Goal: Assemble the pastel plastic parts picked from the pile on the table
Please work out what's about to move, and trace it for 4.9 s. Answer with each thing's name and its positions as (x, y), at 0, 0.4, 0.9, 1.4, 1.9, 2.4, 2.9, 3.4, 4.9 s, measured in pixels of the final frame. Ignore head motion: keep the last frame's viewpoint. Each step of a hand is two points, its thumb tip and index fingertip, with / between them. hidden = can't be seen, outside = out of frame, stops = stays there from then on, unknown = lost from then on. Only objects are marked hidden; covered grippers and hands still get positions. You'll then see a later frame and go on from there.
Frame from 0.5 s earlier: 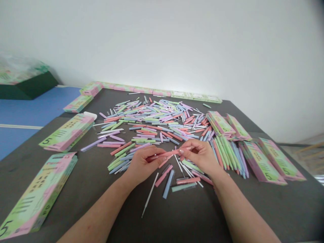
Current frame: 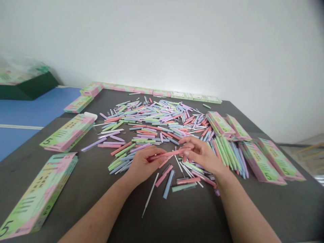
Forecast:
coral pink pen: (169, 154) (169, 154) (169, 154) (168, 154) (170, 154) (170, 152) (166, 143) (161, 149) (161, 148)
left hand: (166, 157)/(168, 156) (166, 157)/(167, 155) (165, 157)/(167, 155) (165, 157)/(167, 156) (165, 157)/(167, 154) (164, 156)/(166, 153) (153, 140)/(153, 138) (149, 139)/(150, 136) (154, 142)/(147, 132)
right hand: (184, 153)/(179, 145) (182, 149)/(186, 161) (181, 150)/(184, 158) (182, 153)/(181, 153) (181, 146)/(186, 161) (179, 152)/(178, 151) (179, 146)/(180, 146) (172, 157)/(169, 155) (172, 157)/(169, 156)

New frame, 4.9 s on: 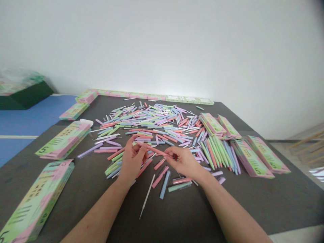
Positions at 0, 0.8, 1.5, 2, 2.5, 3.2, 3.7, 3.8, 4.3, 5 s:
coral pink pen: (156, 151) (176, 138) (210, 153) hidden hidden hidden hidden hidden hidden hidden
coral pink plastic pen barrel: hidden hidden hidden hidden (162, 138) (159, 138) (148, 147) (148, 148) hidden hidden
left hand: (149, 144)/(142, 136) (147, 145)/(137, 135) (142, 147)/(137, 138) (142, 147)/(138, 139) (142, 148)/(139, 139) (146, 146)/(144, 140) (152, 147)/(153, 150) (149, 144)/(148, 150) (144, 145)/(145, 148) (139, 140)/(141, 146)
right hand: (167, 158)/(164, 157) (188, 148)/(185, 151) (213, 160)/(219, 164) (175, 141)/(173, 143) (164, 139)/(165, 138) (159, 140)/(160, 143) (162, 142)/(160, 146) (172, 137)/(169, 137) (170, 141)/(172, 143) (165, 147)/(163, 147)

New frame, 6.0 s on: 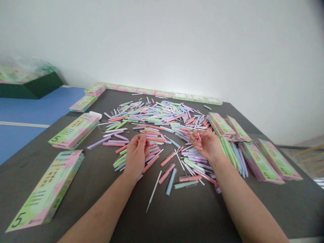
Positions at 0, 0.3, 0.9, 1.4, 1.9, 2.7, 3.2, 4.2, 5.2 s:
right hand: (200, 135)/(200, 137) (187, 139)/(185, 141) (177, 138)/(176, 135) (169, 145)/(165, 142) (182, 140)/(179, 135) (182, 144)/(180, 138) (196, 128)/(193, 128) (189, 127)/(188, 128) (187, 132)/(187, 133)

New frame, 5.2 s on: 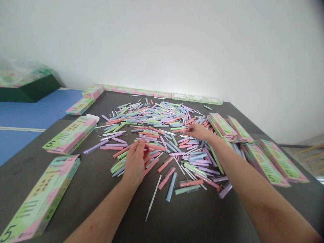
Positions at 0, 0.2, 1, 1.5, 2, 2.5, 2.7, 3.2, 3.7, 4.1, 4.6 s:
left hand: (147, 140)/(147, 148) (147, 141)/(147, 148) (167, 151)/(166, 153) (162, 148)/(162, 150) (162, 148)/(163, 151) (163, 149)/(164, 151) (162, 149)/(163, 151) (163, 149)/(164, 151) (164, 150)/(165, 151) (164, 150)/(164, 150) (166, 152)/(167, 150)
right hand: (187, 134)/(188, 134) (188, 134)/(190, 135) (168, 155)/(168, 157) (173, 159)/(170, 152) (174, 154)/(171, 154) (173, 156)/(168, 153) (173, 156)/(170, 153) (178, 152)/(173, 150) (176, 155)/(176, 154) (175, 154)/(175, 155) (176, 155)/(172, 154)

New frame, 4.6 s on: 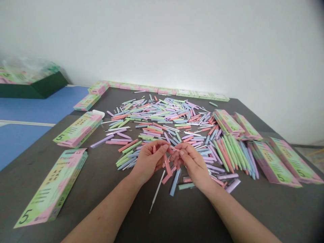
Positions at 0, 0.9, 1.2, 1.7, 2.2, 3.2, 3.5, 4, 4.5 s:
coral pink plastic pen barrel: (167, 164) (168, 164) (169, 165) (161, 144) (167, 146) (177, 147) (169, 142) (164, 138) (163, 138)
left hand: (170, 147)/(170, 146) (172, 148)/(172, 150) (172, 148)/(173, 148) (154, 136)/(157, 137) (160, 138)/(164, 141) (173, 150)/(173, 155) (170, 146)/(170, 152) (166, 141)/(167, 149) (165, 141)/(167, 148)
right hand: (180, 150)/(176, 150) (177, 153)/(172, 150) (176, 152)/(172, 153) (179, 154)/(179, 155) (179, 152)/(177, 150) (186, 144)/(182, 145) (193, 134)/(190, 134) (202, 132)/(197, 131) (201, 123)/(199, 121)

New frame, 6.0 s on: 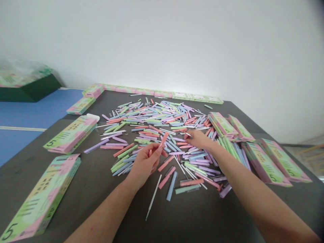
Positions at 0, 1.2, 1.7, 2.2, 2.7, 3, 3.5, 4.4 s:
white pen refill: (188, 135) (182, 131) (189, 129) (190, 143) (184, 155) (182, 150) (192, 144) (192, 145)
left hand: (164, 148)/(166, 153) (164, 148)/(166, 154) (165, 149)/(166, 154) (168, 150)/(169, 152) (172, 155)/(171, 159) (170, 154)/(168, 159) (168, 152)/(166, 155) (164, 150)/(163, 153)
right hand: (188, 140)/(185, 141) (179, 135)/(178, 136) (186, 133)/(183, 133) (178, 144)/(172, 141) (173, 154)/(171, 152) (177, 151)/(173, 154) (197, 140)/(190, 146) (199, 141)/(191, 145)

